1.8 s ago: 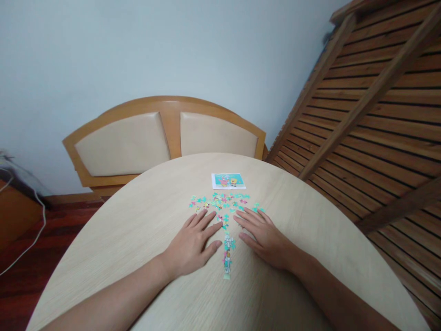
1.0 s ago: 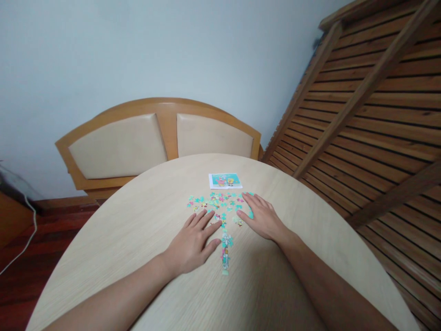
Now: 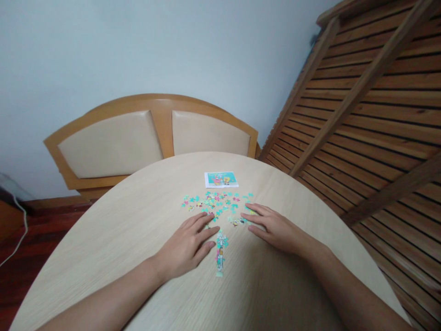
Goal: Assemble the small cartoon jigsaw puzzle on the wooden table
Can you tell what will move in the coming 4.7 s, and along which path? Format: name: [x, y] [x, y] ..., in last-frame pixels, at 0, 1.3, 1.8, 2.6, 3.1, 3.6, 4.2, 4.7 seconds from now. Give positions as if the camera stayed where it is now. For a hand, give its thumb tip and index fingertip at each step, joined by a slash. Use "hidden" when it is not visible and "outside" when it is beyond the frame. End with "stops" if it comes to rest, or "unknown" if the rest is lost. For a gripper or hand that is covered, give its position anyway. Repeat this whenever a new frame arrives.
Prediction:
pink patterned puzzle piece: [212, 216] [212, 216] [212, 216] [212, 216] [212, 216] [212, 216] [224, 222] [227, 221]
left hand: [213, 243]/[221, 230] [209, 236]/[214, 219] [207, 231]/[205, 214] [210, 233]/[210, 206] [202, 222]/[203, 206] [202, 226]/[208, 210] [204, 236]/[220, 222] [213, 260]/[219, 253]
right hand: [249, 227]/[240, 215] [247, 221]/[238, 222] [249, 220]/[241, 219] [248, 221]/[240, 220] [248, 221]/[239, 220] [248, 221]/[240, 220] [231, 251]/[218, 246] [233, 242]/[222, 238]

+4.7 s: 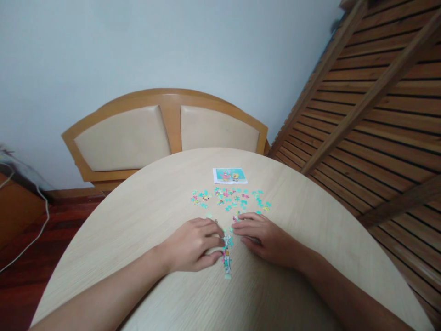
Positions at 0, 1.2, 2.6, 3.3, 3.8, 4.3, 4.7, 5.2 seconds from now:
light green puzzle piece: hidden [234, 233] [236, 232] [241, 234] [238, 232] [234, 235] [230, 231] [225, 229]
left hand: [223, 255]/[228, 249] [224, 270]/[238, 254] [225, 271]/[237, 253] [224, 270]/[237, 252] [224, 266]/[237, 251] [226, 248]/[236, 241] [226, 233]/[232, 231] [222, 229]/[220, 233]
right hand: [242, 238]/[231, 234] [240, 235]/[242, 233] [242, 235]/[236, 231] [245, 235]/[245, 233] [243, 238]/[239, 232] [240, 237]/[237, 236] [233, 230]/[233, 229] [234, 245]/[228, 229]

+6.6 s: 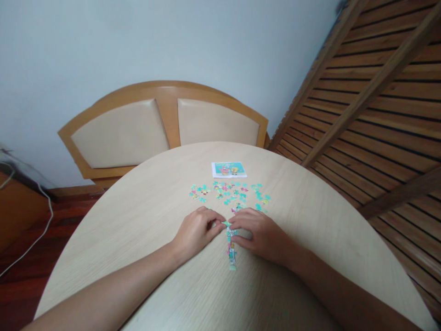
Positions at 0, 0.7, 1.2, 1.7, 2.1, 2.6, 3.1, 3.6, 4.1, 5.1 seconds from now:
left hand: [223, 225]/[225, 224] [223, 228]/[227, 230] [224, 232]/[228, 229] [205, 212]/[206, 203] [207, 213]/[210, 204] [217, 221]/[225, 217] [214, 218]/[219, 212] [226, 237]/[231, 225] [226, 239]/[230, 230] [228, 253]/[237, 241]
right hand: [232, 238]/[229, 231] [236, 239]/[228, 231] [235, 239]/[228, 231] [240, 230]/[232, 213] [243, 223]/[236, 210] [238, 225]/[231, 207] [241, 216]/[236, 201] [241, 222]/[237, 220] [247, 218]/[238, 221] [241, 228]/[242, 223]

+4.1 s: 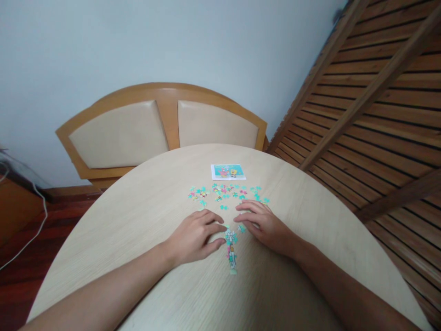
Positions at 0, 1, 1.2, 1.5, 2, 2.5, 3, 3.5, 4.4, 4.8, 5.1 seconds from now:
partly assembled cartoon puzzle strip: [232, 250] [234, 252] [234, 252] [234, 252] [234, 252] [234, 252] [232, 243] [231, 243] stops
turquoise puzzle piece: [242, 228] [239, 227] [239, 227] [235, 227] [234, 227] [233, 227] [230, 221] stops
left hand: [225, 242]/[229, 233] [227, 255]/[236, 244] [227, 256]/[235, 243] [227, 256]/[235, 243] [227, 256]/[235, 243] [226, 255]/[234, 242] [225, 246]/[232, 234] [227, 263]/[236, 252] [217, 228]/[221, 207] [220, 235]/[224, 206] [220, 231]/[223, 205]
right hand: [246, 220]/[237, 223] [240, 230]/[241, 226] [240, 230]/[241, 226] [238, 227]/[239, 228] [238, 227]/[237, 229] [237, 228]/[237, 230] [239, 232]/[231, 228] [247, 218]/[242, 210] [247, 216]/[242, 213] stops

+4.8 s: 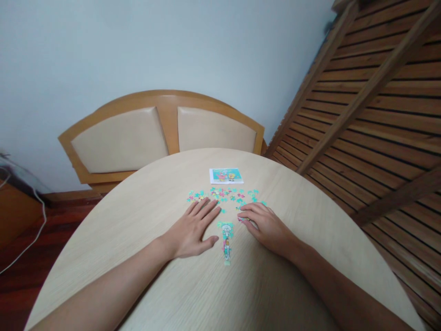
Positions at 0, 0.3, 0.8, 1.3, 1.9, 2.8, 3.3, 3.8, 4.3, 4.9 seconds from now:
left hand: [218, 238]/[222, 209] [218, 235]/[220, 208] [217, 231]/[219, 209] [217, 229]/[219, 212] [216, 227]/[212, 226] [209, 221]/[215, 221] [210, 223]/[210, 223] [211, 223]/[212, 226] [211, 225]/[215, 227] [220, 232]/[221, 228]
right hand: [243, 220]/[237, 217] [242, 220]/[237, 217] [243, 220]/[237, 217] [243, 220]/[238, 218] [245, 217]/[242, 214] [256, 217]/[254, 211] [266, 215]/[261, 212] [262, 212]/[258, 212] [261, 211]/[248, 206] [238, 230]/[235, 223]

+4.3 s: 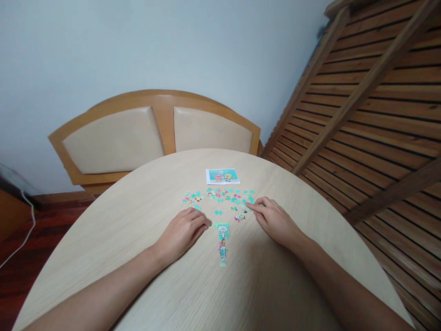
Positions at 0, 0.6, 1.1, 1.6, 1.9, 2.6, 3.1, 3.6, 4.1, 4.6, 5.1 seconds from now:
green, yellow and black puzzle piece: hidden [217, 230] [222, 231] [223, 232] [234, 222] [232, 230] [231, 232] [227, 237] [228, 241] [230, 244] [229, 245]
left hand: [207, 226]/[211, 228] [216, 233]/[217, 229] [222, 234]/[220, 233] [221, 232]/[219, 232] [220, 250]/[225, 239] [218, 254]/[226, 245] [218, 252]/[227, 242] [220, 254]/[227, 241] stops
right hand: [257, 211]/[244, 206] [234, 231]/[231, 224] [226, 234]/[223, 233] [223, 240]/[221, 233] [233, 225]/[234, 228] [234, 229]/[229, 226] [233, 233]/[228, 232] [230, 238]/[226, 237] [230, 236]/[228, 241] stops

